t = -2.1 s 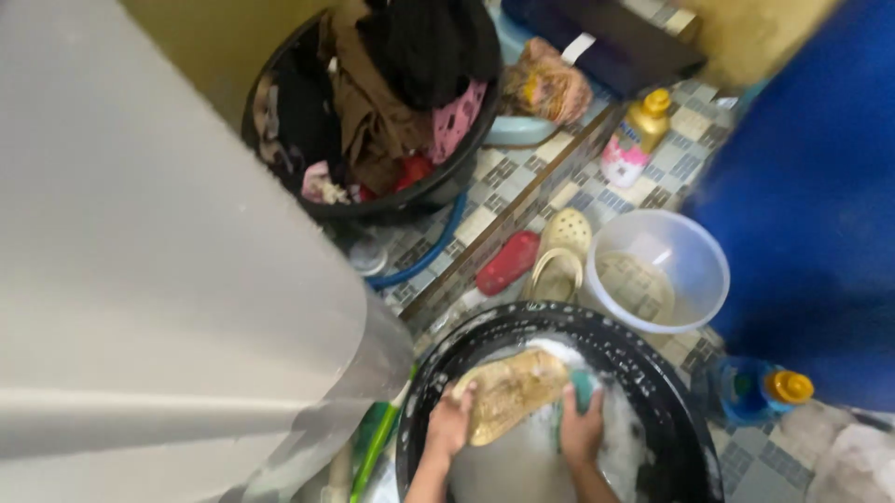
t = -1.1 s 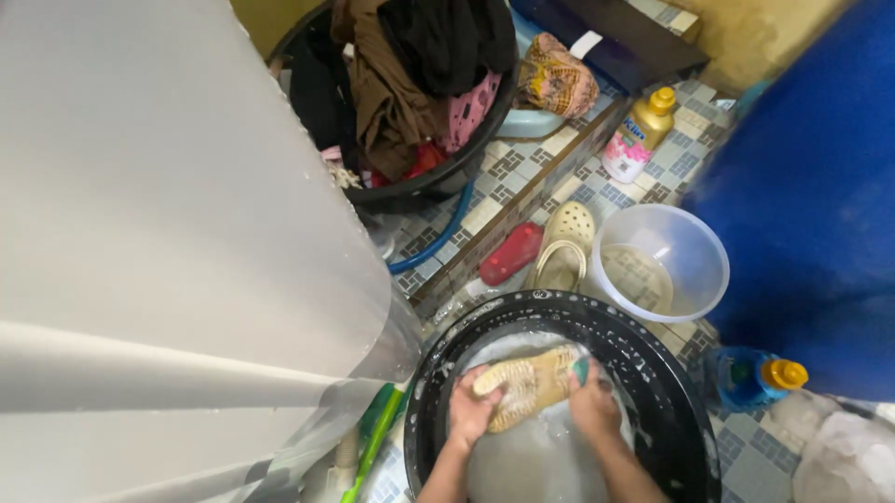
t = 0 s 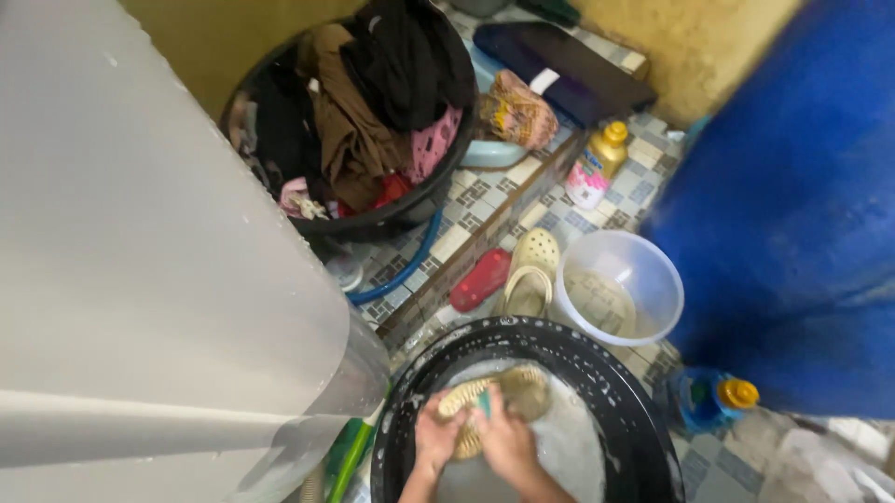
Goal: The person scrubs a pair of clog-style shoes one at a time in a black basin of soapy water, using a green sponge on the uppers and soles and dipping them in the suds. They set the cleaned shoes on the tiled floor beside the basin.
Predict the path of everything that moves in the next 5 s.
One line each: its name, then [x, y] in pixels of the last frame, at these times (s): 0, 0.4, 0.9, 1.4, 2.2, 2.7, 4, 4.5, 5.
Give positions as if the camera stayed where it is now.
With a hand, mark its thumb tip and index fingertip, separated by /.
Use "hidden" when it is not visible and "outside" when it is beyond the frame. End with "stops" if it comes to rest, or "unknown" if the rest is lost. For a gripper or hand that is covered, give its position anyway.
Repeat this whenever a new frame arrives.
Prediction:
cream clog shoe: [496, 400] [504, 419] [486, 425] [487, 434] [489, 423] [476, 392] [484, 376] [507, 378] [496, 406]
green sponge: [485, 402] [563, 419] [555, 396] [484, 410] [531, 390] [487, 374] [497, 431] [508, 429] [588, 434]
left hand: [469, 407]/[459, 386] [492, 436]/[459, 377] [505, 415]/[465, 378] [475, 378]/[486, 381] [498, 431]/[483, 371] [471, 421]/[473, 375] [465, 411]/[479, 375] [493, 416]/[472, 375] [474, 419]/[453, 386]
right hand: [490, 402]/[507, 377] [565, 392]/[573, 380] [540, 405]/[569, 386] [479, 428]/[489, 386] [527, 403]/[544, 374] [487, 394]/[501, 361] [502, 409]/[496, 376] [533, 404]/[542, 385] [562, 436]/[605, 432]

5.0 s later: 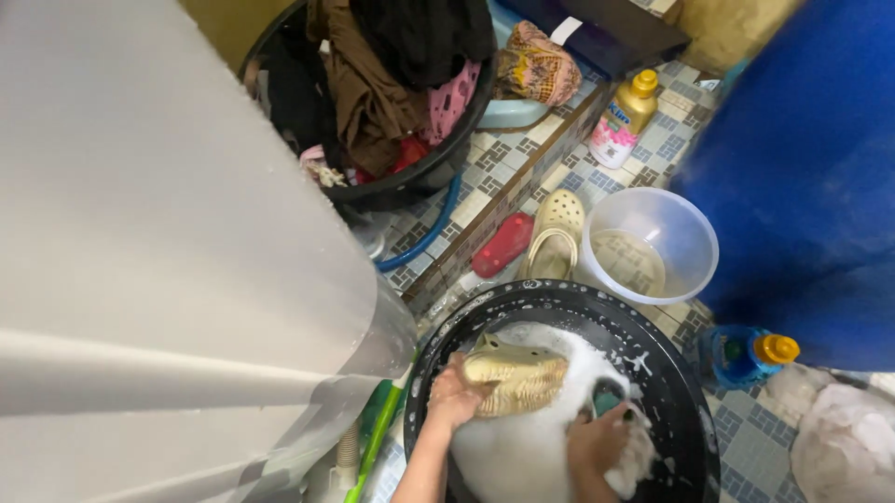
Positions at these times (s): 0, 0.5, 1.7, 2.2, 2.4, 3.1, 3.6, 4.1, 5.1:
cream clog shoe: [515, 377] [513, 376] [530, 234] [512, 249] stops
cream clog shoe: [555, 236] [555, 236] [555, 236] [555, 236] [561, 221] [598, 338] [563, 375] [509, 420] [510, 378]
green sponge: [607, 404] [571, 374] [563, 400] [578, 392] [586, 388] [624, 370] [617, 398] [575, 370] [525, 382]
left hand: [493, 390]/[472, 359] [474, 400]/[471, 355] [506, 291]/[491, 274] [539, 258]/[529, 258] [545, 243]/[530, 234] [548, 323]/[528, 299] [542, 397]/[517, 349] [514, 384]/[484, 347] [539, 362]/[515, 325]
right hand: [581, 406]/[625, 402] [565, 381]/[583, 359] [557, 421]/[567, 377] unknown

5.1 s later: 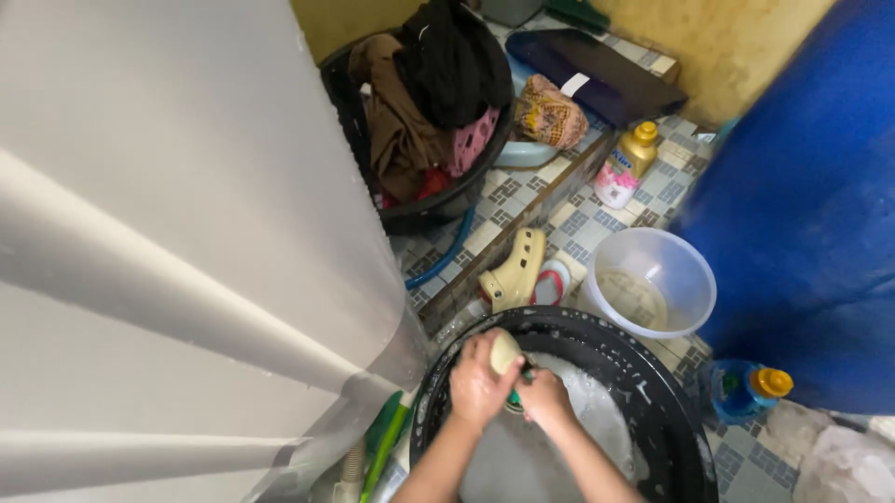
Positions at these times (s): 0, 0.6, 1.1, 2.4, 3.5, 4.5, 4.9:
cream clog shoe: [505, 359] [527, 372] [523, 378] [491, 377] [494, 372] [506, 380] [506, 385]
green sponge: [516, 395] hidden hidden [512, 370] [516, 363] [520, 393] [526, 388]
left hand: [530, 366]/[508, 331] [541, 374]/[518, 345] [544, 393]/[523, 355] [488, 360]/[484, 345] [480, 358]/[475, 342] [494, 362]/[492, 349] [482, 360]/[482, 353]
right hand: [517, 369]/[520, 373] [526, 364]/[519, 362] [508, 381]/[517, 369] [501, 378]/[509, 377] [511, 371]/[516, 365] [506, 400]/[515, 391] [527, 392]/[529, 393]

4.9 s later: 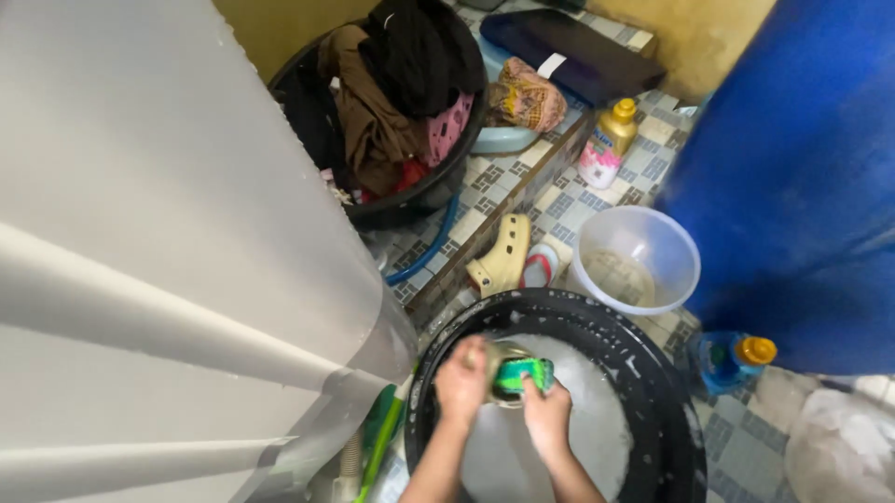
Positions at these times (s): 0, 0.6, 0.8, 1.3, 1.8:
cream clog shoe: [502, 372] [534, 351] [555, 299] [606, 229] [518, 206]
green sponge: [523, 374] [655, 335] [696, 343] [658, 354] [598, 377]
left hand: [477, 348]/[477, 341] [480, 370]/[470, 337] [483, 350]/[467, 305] [502, 323]/[481, 270] [479, 272]/[455, 248]
right hand: [524, 378]/[526, 379] [675, 355]/[676, 324] [715, 367]/[711, 340] [700, 369]/[669, 343] [612, 379]/[613, 348]

